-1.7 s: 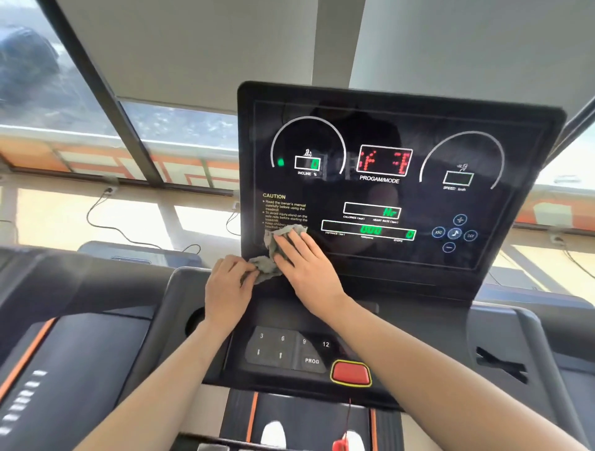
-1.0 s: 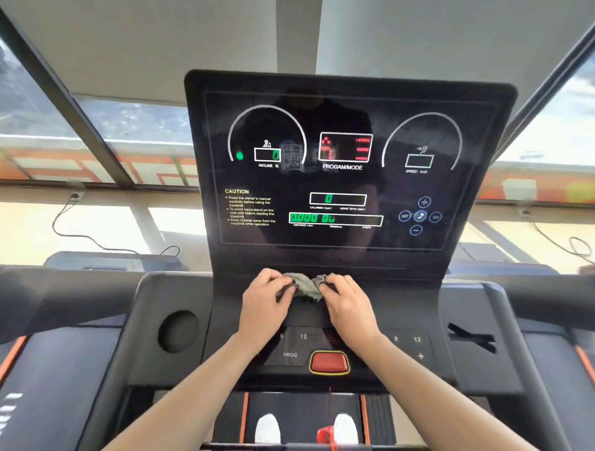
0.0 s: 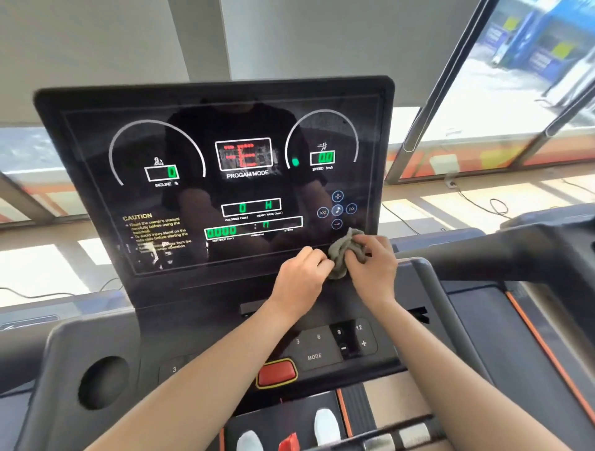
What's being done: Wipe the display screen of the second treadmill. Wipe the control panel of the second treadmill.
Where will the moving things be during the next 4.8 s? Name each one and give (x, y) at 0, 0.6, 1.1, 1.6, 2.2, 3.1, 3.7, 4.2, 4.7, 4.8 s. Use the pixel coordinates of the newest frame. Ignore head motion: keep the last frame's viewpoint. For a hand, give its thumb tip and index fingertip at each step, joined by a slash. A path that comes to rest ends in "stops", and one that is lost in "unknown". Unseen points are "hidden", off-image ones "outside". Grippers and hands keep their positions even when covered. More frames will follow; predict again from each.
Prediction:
grey-green cleaning cloth: (345, 252) (304, 282) (342, 304) (358, 311) (264, 303) (339, 312) (242, 337) (170, 341) (163, 389) (173, 393)
left hand: (315, 267)/(323, 270) (270, 310)/(282, 293) (260, 324)/(264, 303) (262, 325)/(264, 304) (253, 326)/(256, 309) (336, 324)/(334, 319) (229, 340)/(232, 334) (164, 353)/(166, 341) (153, 417)/(155, 401) (173, 415)/(174, 403)
right hand: (350, 254)/(352, 241) (322, 279)/(317, 274) (344, 311)/(347, 288) (371, 316)/(368, 303) (279, 321)/(268, 303) (351, 320)/(343, 307) (255, 346)/(245, 330) (191, 345)/(186, 340) (172, 402)/(175, 390) (197, 404)/(193, 393)

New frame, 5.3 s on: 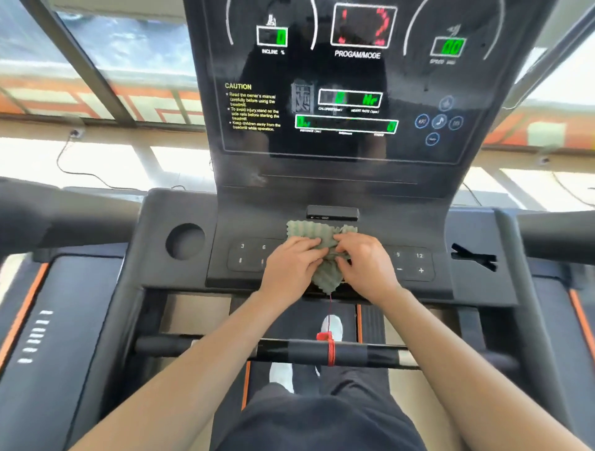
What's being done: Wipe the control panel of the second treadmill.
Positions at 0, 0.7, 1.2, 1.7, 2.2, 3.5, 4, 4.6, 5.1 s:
grey-green cleaning cloth: (324, 251) (432, 272) (336, 273) (274, 267) (284, 237) (411, 225) (344, 213) (257, 221) (313, 235)
left hand: (320, 259)/(323, 252) (425, 284)/(426, 280) (321, 286)/(329, 278) (269, 269)/(269, 266) (274, 235)/(274, 230) (399, 231)/(396, 226) (334, 215)/(331, 211) (253, 229)/(240, 226) (295, 240)/(304, 232)
right hand: (343, 262)/(340, 257) (451, 290)/(443, 280) (353, 292)/(345, 275) (293, 271)/(281, 259) (303, 234)/(293, 232) (427, 235)/(425, 224) (358, 222)/(354, 210) (275, 241)/(270, 235) (331, 244)/(326, 241)

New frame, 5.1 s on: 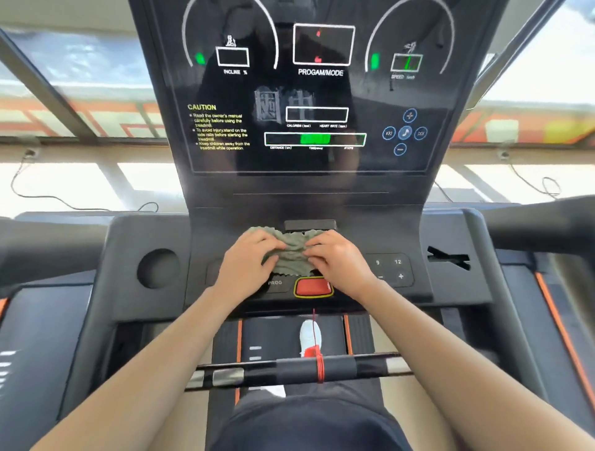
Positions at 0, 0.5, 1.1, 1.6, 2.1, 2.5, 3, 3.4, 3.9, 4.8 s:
grey-green cleaning cloth: (292, 251) (369, 257) (387, 287) (300, 297) (287, 299) (286, 301) (232, 292) (250, 259) (252, 319) (301, 298)
left hand: (274, 258)/(283, 249) (365, 257)/(362, 250) (367, 305)/(372, 305) (284, 307)/(288, 304) (275, 308)/(279, 303) (270, 310)/(271, 308) (218, 309)/(214, 296) (243, 277)/(243, 258) (234, 320)/(239, 309) (208, 307)/(202, 292)
right hand: (311, 259)/(306, 256) (382, 257)/(382, 256) (404, 307)/(402, 303) (323, 306)/(317, 305) (314, 310)/(305, 307) (312, 312)/(306, 306) (253, 325)/(249, 291) (273, 277)/(265, 254) (275, 318)/(254, 300) (305, 313)/(296, 312)

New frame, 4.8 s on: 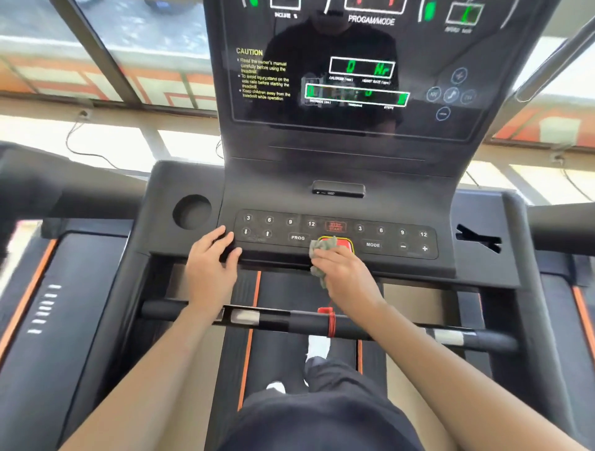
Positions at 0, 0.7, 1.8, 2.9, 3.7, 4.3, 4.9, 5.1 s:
grey-green cleaning cloth: (322, 255) (316, 217) (335, 248) (398, 282) (376, 278) (452, 252) (387, 205) (415, 211)
left hand: (234, 251)/(230, 237) (283, 260)/(280, 250) (285, 259)/(279, 249) (288, 268)/(288, 253) (334, 281)/(340, 270) (363, 276)/(372, 262) (363, 270)/(374, 262) (363, 270)/(374, 262)
right hand: (324, 269)/(315, 267) (319, 231)/(312, 215) (343, 262)/(332, 255) (401, 297)/(398, 277) (380, 300)/(376, 276) (455, 252)/(455, 238) (389, 223)/(385, 206) (422, 224)/(419, 210)

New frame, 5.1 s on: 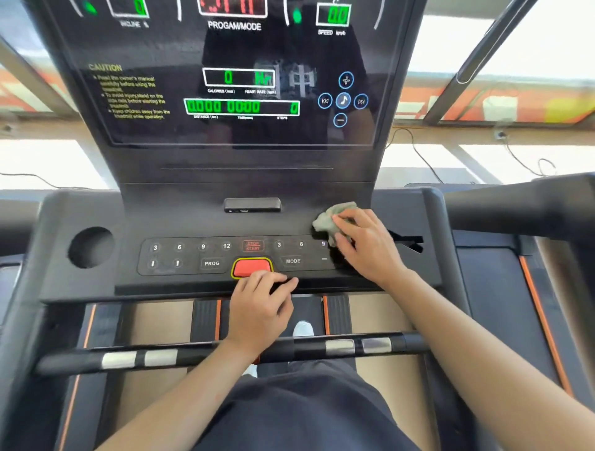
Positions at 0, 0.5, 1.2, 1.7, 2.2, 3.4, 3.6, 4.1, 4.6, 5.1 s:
grey-green cleaning cloth: (332, 220) (285, 217) (301, 199) (328, 216) (284, 253) (265, 274) (253, 270) (248, 273) (227, 291) (163, 285)
left hand: (282, 290)/(293, 280) (286, 291)/(293, 280) (288, 292)/(293, 280) (286, 294)/(294, 279) (273, 302)/(283, 292) (223, 289)/(223, 275) (210, 292)/(210, 278) (209, 299)/(208, 281) (204, 302)/(205, 281) (148, 296)/(146, 284)
right hand: (339, 234)/(337, 218) (293, 226)/(290, 215) (313, 205)/(309, 200) (339, 219)/(335, 211) (292, 255)/(295, 252) (271, 278)/(273, 264) (257, 280)/(254, 270) (251, 278)/(250, 279) (232, 307)/(228, 292) (177, 298)/(171, 296)

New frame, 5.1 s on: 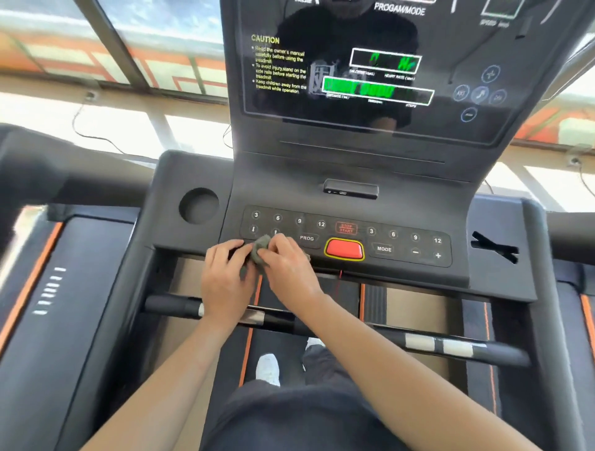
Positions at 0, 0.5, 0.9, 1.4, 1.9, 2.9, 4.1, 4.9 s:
grey-green cleaning cloth: (260, 250) (321, 265) (371, 272) (296, 247) (339, 267) (342, 269) (334, 270) (266, 250)
left hand: (245, 258)/(245, 247) (245, 258)/(242, 244) (246, 259)/(243, 245) (246, 259)/(244, 246) (245, 260)/(246, 247) (258, 264)/(255, 247) (259, 263)/(256, 246) (255, 267)/(254, 248)
right hand: (270, 265)/(267, 262) (334, 278)/(328, 270) (379, 284)/(377, 273) (300, 266)/(293, 253) (346, 281)/(343, 273) (345, 278)/(345, 271) (341, 297)/(340, 283) (273, 274)/(269, 265)

